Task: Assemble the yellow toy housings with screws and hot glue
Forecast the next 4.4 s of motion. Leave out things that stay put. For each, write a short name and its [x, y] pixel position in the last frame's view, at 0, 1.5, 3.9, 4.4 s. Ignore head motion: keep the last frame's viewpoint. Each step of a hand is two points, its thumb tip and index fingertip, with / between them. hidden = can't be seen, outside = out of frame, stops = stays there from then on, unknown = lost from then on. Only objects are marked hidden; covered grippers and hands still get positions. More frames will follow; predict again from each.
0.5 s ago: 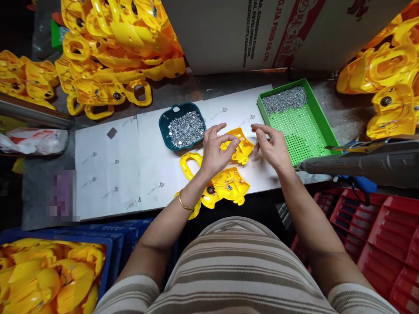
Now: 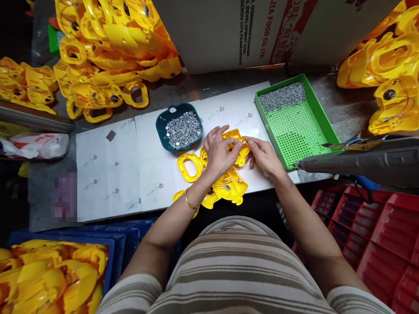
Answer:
yellow toy housing half: [226, 150] [209, 204] outside outside
yellow toy housing half: [219, 189] [201, 219] outside hidden
left hand: [240, 143]/[239, 146] [229, 202]/[231, 189] [256, 227]/[254, 212] [240, 210]/[238, 199]
right hand: [245, 140]/[240, 138] [226, 200]/[222, 187] outside [364, 145]/[360, 141]

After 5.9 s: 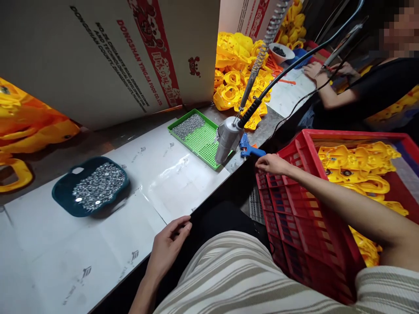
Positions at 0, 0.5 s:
right hand: [259, 167]/[258, 169] [258, 155]/[257, 151]

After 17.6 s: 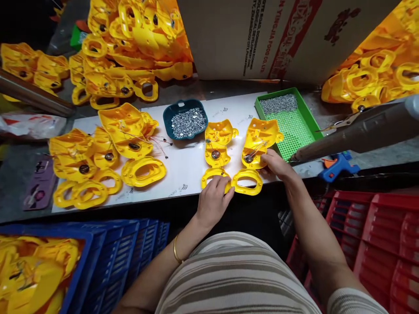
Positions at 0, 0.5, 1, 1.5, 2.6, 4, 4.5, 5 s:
small round black speaker: [249, 159] [245, 166] [242, 169] [245, 168] [255, 166] [262, 162] [257, 164] [251, 165]
left hand: [232, 187]/[230, 182] [246, 175]/[240, 165] [245, 175]/[241, 161] [245, 174]/[248, 168] [260, 162]/[254, 164] [254, 168]/[245, 150] [249, 157]/[249, 155] [241, 160]/[242, 151]
right hand: [260, 161]/[260, 163] [254, 165]/[255, 159] [249, 171]/[246, 169] [247, 175]/[246, 168] [259, 171]/[258, 165] [264, 165]/[263, 161] [260, 167]/[259, 163] [252, 167]/[252, 163]

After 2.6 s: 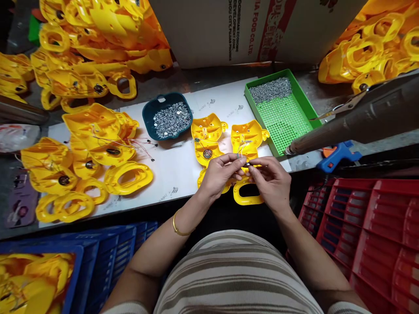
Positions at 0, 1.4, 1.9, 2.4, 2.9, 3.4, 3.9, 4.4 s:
yellow toy housing half with wires: [247, 150] [247, 150] [247, 150] [247, 150] [245, 153] [247, 153] [248, 157] [248, 160]
small round black speaker: [246, 164] [254, 158] [250, 160] [244, 161] [241, 160] [244, 160] stops
left hand: [250, 159]/[245, 162] [246, 165]/[235, 146] [240, 153]/[240, 151] [232, 157]/[233, 147] [237, 161]/[229, 134] [239, 163]/[235, 138] [238, 163]/[235, 137] [233, 161]/[232, 139]
right hand: [250, 168]/[250, 162] [256, 161]/[255, 156] [253, 163]/[252, 159] [245, 164]/[245, 159] [243, 163]/[242, 159] [248, 162]/[244, 158] [246, 162]/[246, 164] [251, 162]/[246, 158]

